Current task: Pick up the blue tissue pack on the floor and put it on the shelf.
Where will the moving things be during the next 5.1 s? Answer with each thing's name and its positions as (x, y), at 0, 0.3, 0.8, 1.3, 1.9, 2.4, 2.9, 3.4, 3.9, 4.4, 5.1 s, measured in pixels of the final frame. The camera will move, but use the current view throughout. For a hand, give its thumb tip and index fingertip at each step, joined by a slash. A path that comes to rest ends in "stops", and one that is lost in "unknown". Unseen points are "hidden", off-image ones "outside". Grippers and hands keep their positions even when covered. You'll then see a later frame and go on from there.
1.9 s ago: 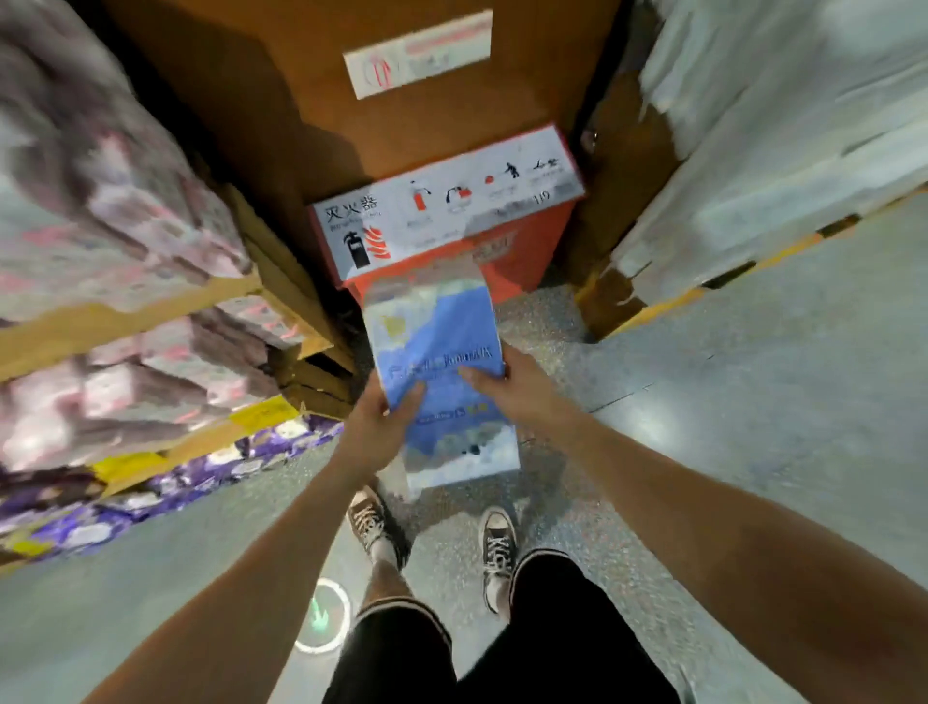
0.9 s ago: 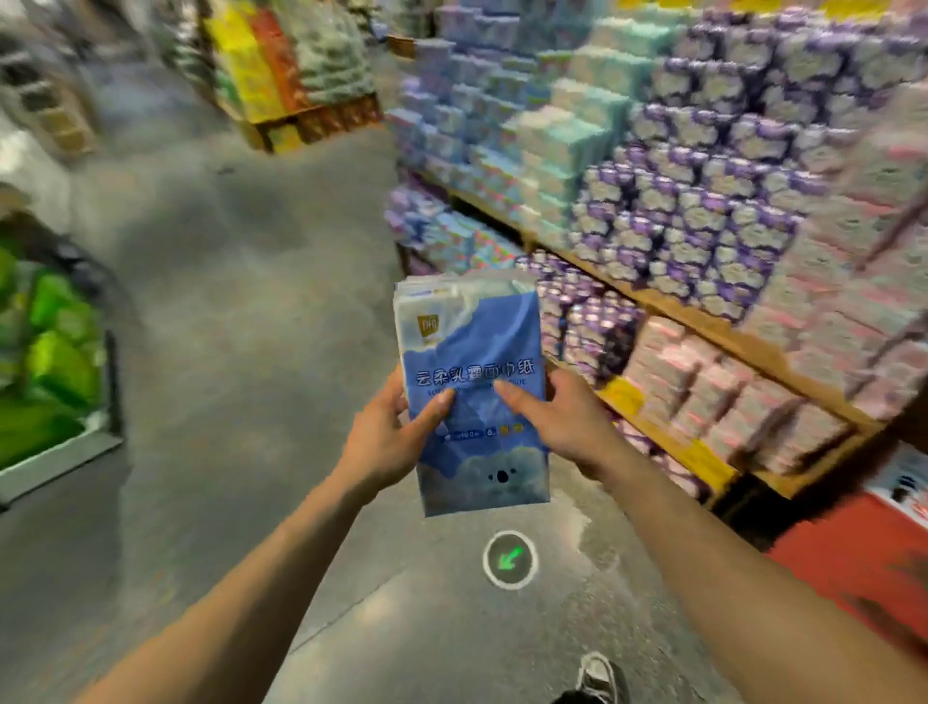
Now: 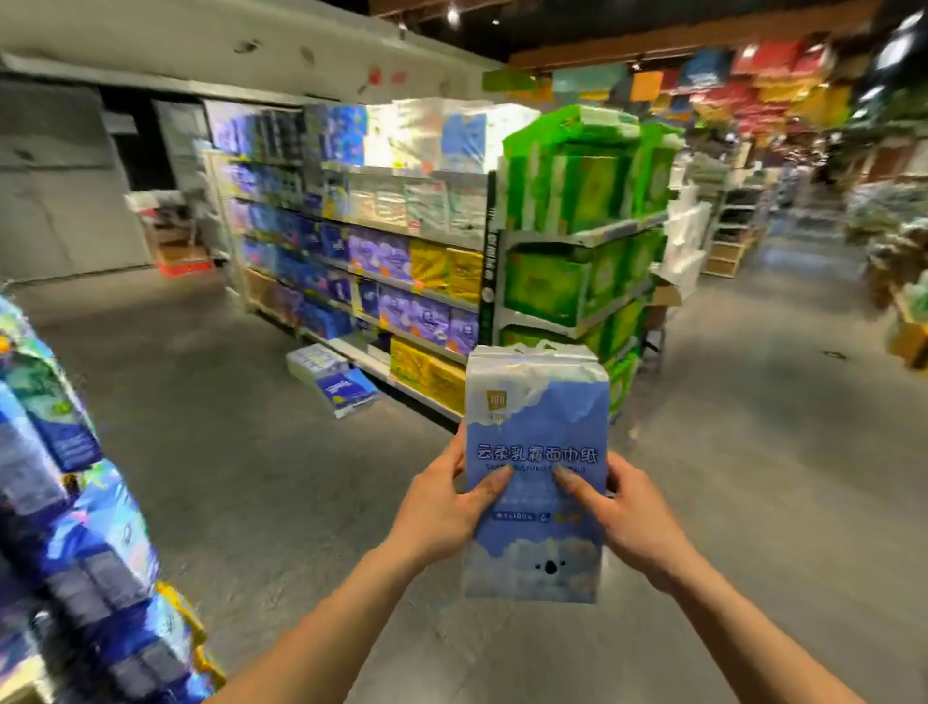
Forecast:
blue koala tissue pack: (535, 473) (441, 345) (440, 241) (425, 194) (445, 143) (476, 129) (482, 130) (485, 135) (488, 136) (489, 140) (474, 140)
left hand: (513, 465)/(494, 423) (430, 340)/(421, 323) (433, 243)/(431, 233) (421, 194)/(419, 192) (445, 142)/(446, 135) (477, 129)/(478, 125) (484, 130)/(485, 127) (486, 134)/(487, 131) (489, 137)/(490, 132) (490, 140)/(487, 130) (452, 168)/(462, 161)
right hand: (552, 464)/(554, 449) (457, 344)/(461, 336) (451, 245)/(454, 240) (432, 193)/(434, 194) (456, 152)/(459, 146) (483, 137)/(489, 128) (491, 137)/(498, 128) (493, 142)/(505, 137) (494, 146)/(509, 139) (496, 150)/(507, 154) (460, 168)/(474, 156)

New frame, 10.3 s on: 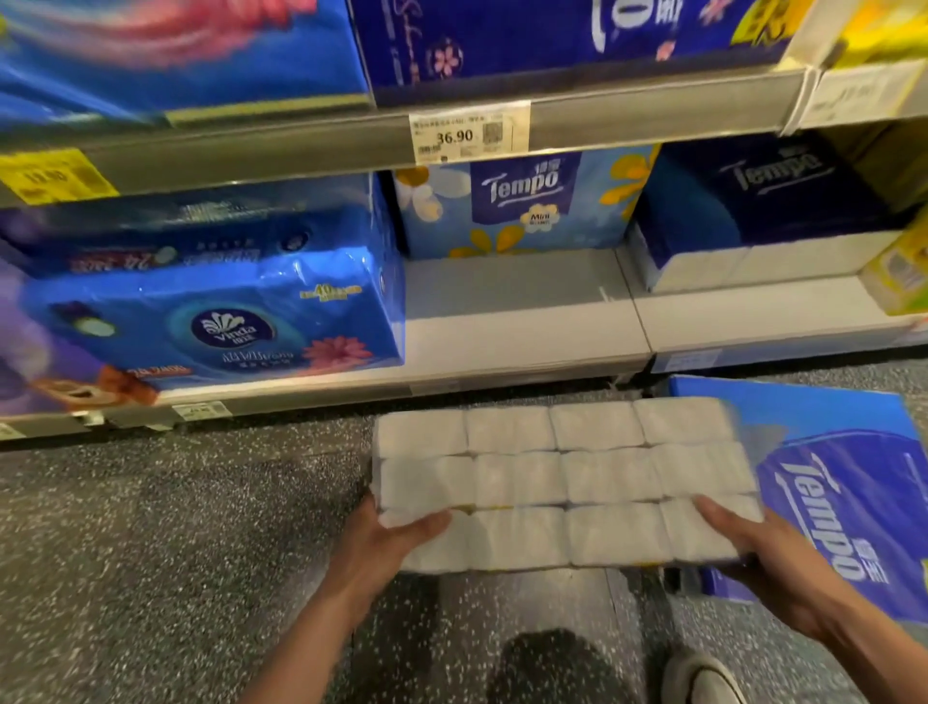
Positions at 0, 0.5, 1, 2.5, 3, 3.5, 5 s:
light blue floral Tempo tissue pack: (566, 486) (671, 294) (570, 269) (512, 286) (489, 286) (469, 307) (469, 307)
left hand: (457, 528)/(422, 487) (485, 388)/(435, 317) (439, 293)/(387, 247) (517, 366)/(487, 329) (516, 386)/(494, 347) (702, 389)/(646, 323) (775, 421)/(711, 389)
right hand: (703, 508)/(688, 491) (912, 321)/(870, 305) (721, 237)/(715, 266) (627, 279)/(654, 271) (640, 323)/(665, 300) (786, 363)/(809, 292) (888, 398)/(905, 380)

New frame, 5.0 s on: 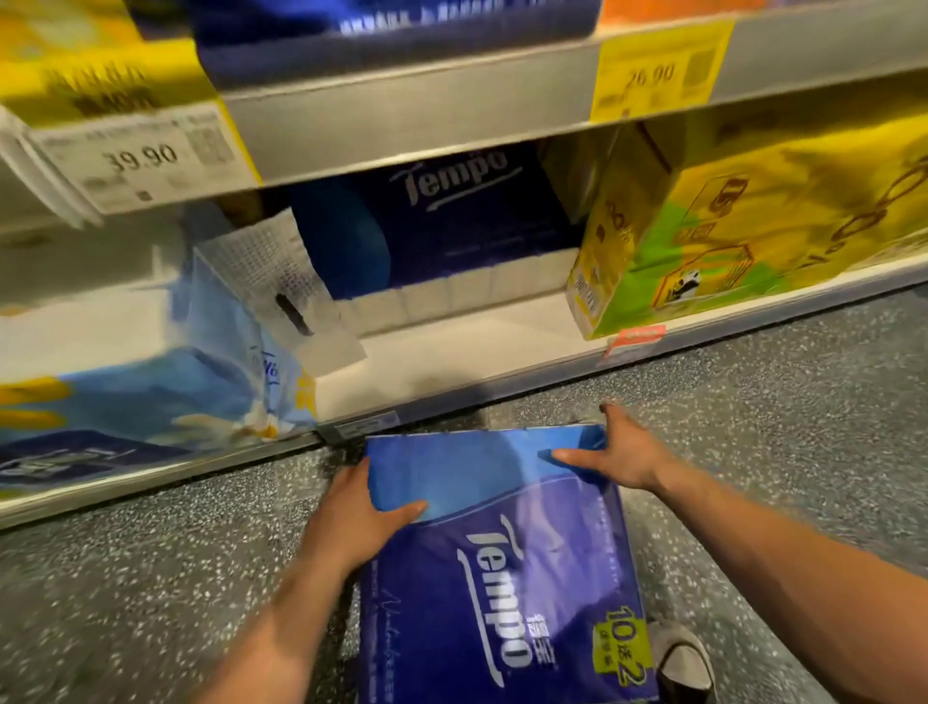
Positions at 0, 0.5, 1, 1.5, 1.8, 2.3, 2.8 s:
dark blue Tempo tissue pack: (500, 569) (500, 574) (492, 510) (511, 490) (515, 488) (518, 387) (424, 268)
left hand: (428, 505)/(386, 460) (422, 481)/(403, 477) (371, 446)/(368, 417) (359, 496)/(386, 489) (349, 518)/(376, 498) (113, 488)/(241, 380) (269, 342)/(220, 291)
right hand: (551, 457)/(601, 413) (546, 468)/(557, 469) (682, 372)/(622, 411) (660, 445)/(633, 454) (672, 444)/(648, 432) (857, 304)/(770, 273) (654, 153)/(624, 197)

